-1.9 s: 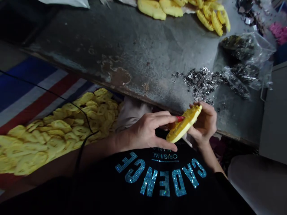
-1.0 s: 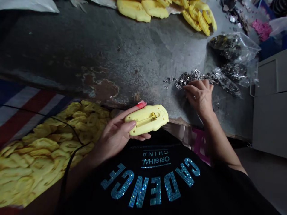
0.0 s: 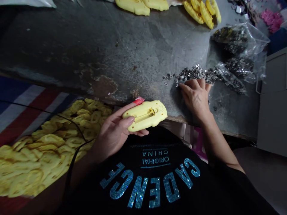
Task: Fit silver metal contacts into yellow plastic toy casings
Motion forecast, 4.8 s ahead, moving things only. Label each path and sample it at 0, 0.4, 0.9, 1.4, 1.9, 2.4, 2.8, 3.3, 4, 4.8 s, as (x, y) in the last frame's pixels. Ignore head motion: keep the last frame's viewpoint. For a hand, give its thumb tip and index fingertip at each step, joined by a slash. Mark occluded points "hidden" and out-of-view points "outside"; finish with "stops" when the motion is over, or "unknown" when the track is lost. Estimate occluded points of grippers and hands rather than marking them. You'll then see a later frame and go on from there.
yellow plastic toy casing: (145, 115) (143, 115) (142, 114) (142, 113) (141, 115) (145, 121) (150, 125) (149, 132) (144, 130) (150, 129)
small silver metal contact: hidden hidden hidden hidden hidden hidden (172, 122) (159, 124) (156, 124) hidden
left hand: (135, 116)/(141, 101) (133, 115)/(139, 101) (132, 115)/(138, 100) (132, 115)/(137, 100) (132, 116)/(137, 102) (136, 124)/(140, 107) (145, 132)/(147, 108) (153, 142)/(151, 114) (148, 138)/(148, 112) (152, 146)/(151, 116)
right hand: (181, 91)/(178, 89) (179, 91)/(176, 87) (181, 88)/(177, 88) (178, 87)/(178, 87) (177, 114)/(178, 117) (178, 120)/(178, 121) (174, 124)/(175, 123) (161, 126)/(163, 123) (162, 124)/(162, 125) (162, 126)/(161, 112)

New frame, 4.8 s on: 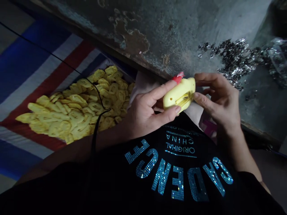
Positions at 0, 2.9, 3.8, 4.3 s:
small clear plastic bag: (278, 60) (278, 60) (280, 55) outside
right hand: (191, 96)/(194, 81) (256, 82)/(272, 71) (268, 73)/(266, 67) (280, 70)/(277, 63)

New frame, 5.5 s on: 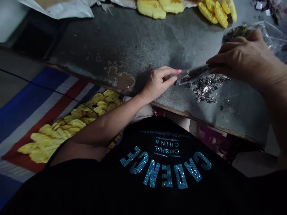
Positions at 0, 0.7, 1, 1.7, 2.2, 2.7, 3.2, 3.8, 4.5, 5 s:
small clear plastic bag: (195, 73) (195, 68) (194, 72) (190, 72) (194, 72) (205, 70) (282, 54) outside hidden hidden
pile of dark silver metal contacts: (206, 88) (206, 88) (206, 88) (206, 88) (206, 88) (206, 88) (206, 88) (206, 88) (202, 83) (206, 88)
pile of bright silver metal contacts: hidden (175, 87) (175, 87) (175, 87) (175, 87) (175, 87) (175, 87) (174, 84) (179, 85) (176, 79)
left hand: (175, 79)/(180, 73) (176, 77)/(181, 73) (174, 79)/(178, 75) (173, 80)/(174, 76) (175, 76)/(176, 74) (192, 56)/(191, 56) outside (165, 94)/(170, 80) (177, 94)/(181, 77) (181, 111)/(188, 102)
right hand: (209, 71)/(209, 65) (238, 63)/(216, 56) (210, 52)/(213, 58) (219, 49)/(216, 61) (219, 58)/(216, 62) (218, 75)/(215, 74) (243, 82)/(233, 78) (280, 72)/(275, 76) (208, 77)/(205, 69) (215, 92)/(212, 86)

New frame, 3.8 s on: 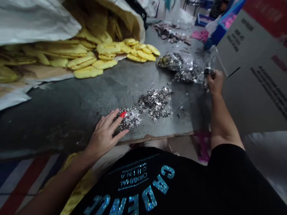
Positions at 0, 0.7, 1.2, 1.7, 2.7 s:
pile of dark silver metal contacts: (156, 102) (155, 104) (158, 108) (156, 107) (163, 111)
left hand: (127, 128)/(127, 115) (137, 124)/(135, 108) (148, 137)/(150, 125) (148, 137)/(148, 126) (139, 136)/(143, 126)
right hand: (206, 72)/(207, 75) (156, 99)/(155, 92) (166, 108)/(165, 102) (158, 108)/(159, 106) (159, 91)/(156, 89)

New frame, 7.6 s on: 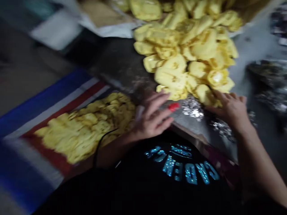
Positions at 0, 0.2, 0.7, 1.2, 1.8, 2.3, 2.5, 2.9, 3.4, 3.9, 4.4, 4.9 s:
yellow plastic toy casing: hidden hidden hidden (192, 139) (187, 131) (187, 131) (185, 129) (183, 128) (182, 131) (181, 132) (185, 134) (192, 133)
heap of yellow plastic casings: (188, 57) (189, 83) stops
left hand: (171, 120)/(177, 106) (179, 133)/(187, 127) (182, 120)/(190, 112) (176, 142)/(177, 122) (188, 127)/(191, 120) (186, 127)/(186, 120) (185, 126)/(185, 119) (183, 125)/(182, 119) (182, 128)/(182, 121) (177, 128)/(182, 123) (181, 131)/(186, 124) (192, 132)/(192, 123)

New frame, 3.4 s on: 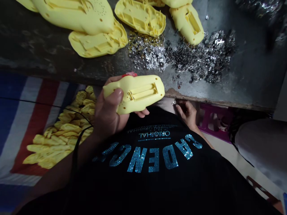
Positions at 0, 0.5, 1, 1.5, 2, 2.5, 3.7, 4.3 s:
yellow plastic toy casing: (135, 93) (135, 95) (143, 96) (152, 90) (148, 94) (148, 95) stops
small silver metal contact: hidden hidden hidden (192, 89) (187, 89) (189, 88) (172, 84) (169, 86)
left hand: (125, 86)/(130, 80) (121, 90)/(130, 81) (130, 92)/(139, 81) (145, 88)/(147, 77) (145, 94)/(143, 81) (140, 89)/(143, 81) (143, 95)/(142, 87) (142, 93)/(142, 85)
right hand: (176, 105)/(176, 104) (176, 106)/(176, 107) (202, 86)/(200, 85) (194, 91)/(193, 91) (189, 90)/(189, 90) (192, 91)/(190, 89) (179, 93)/(171, 91) (176, 92)/(166, 88)

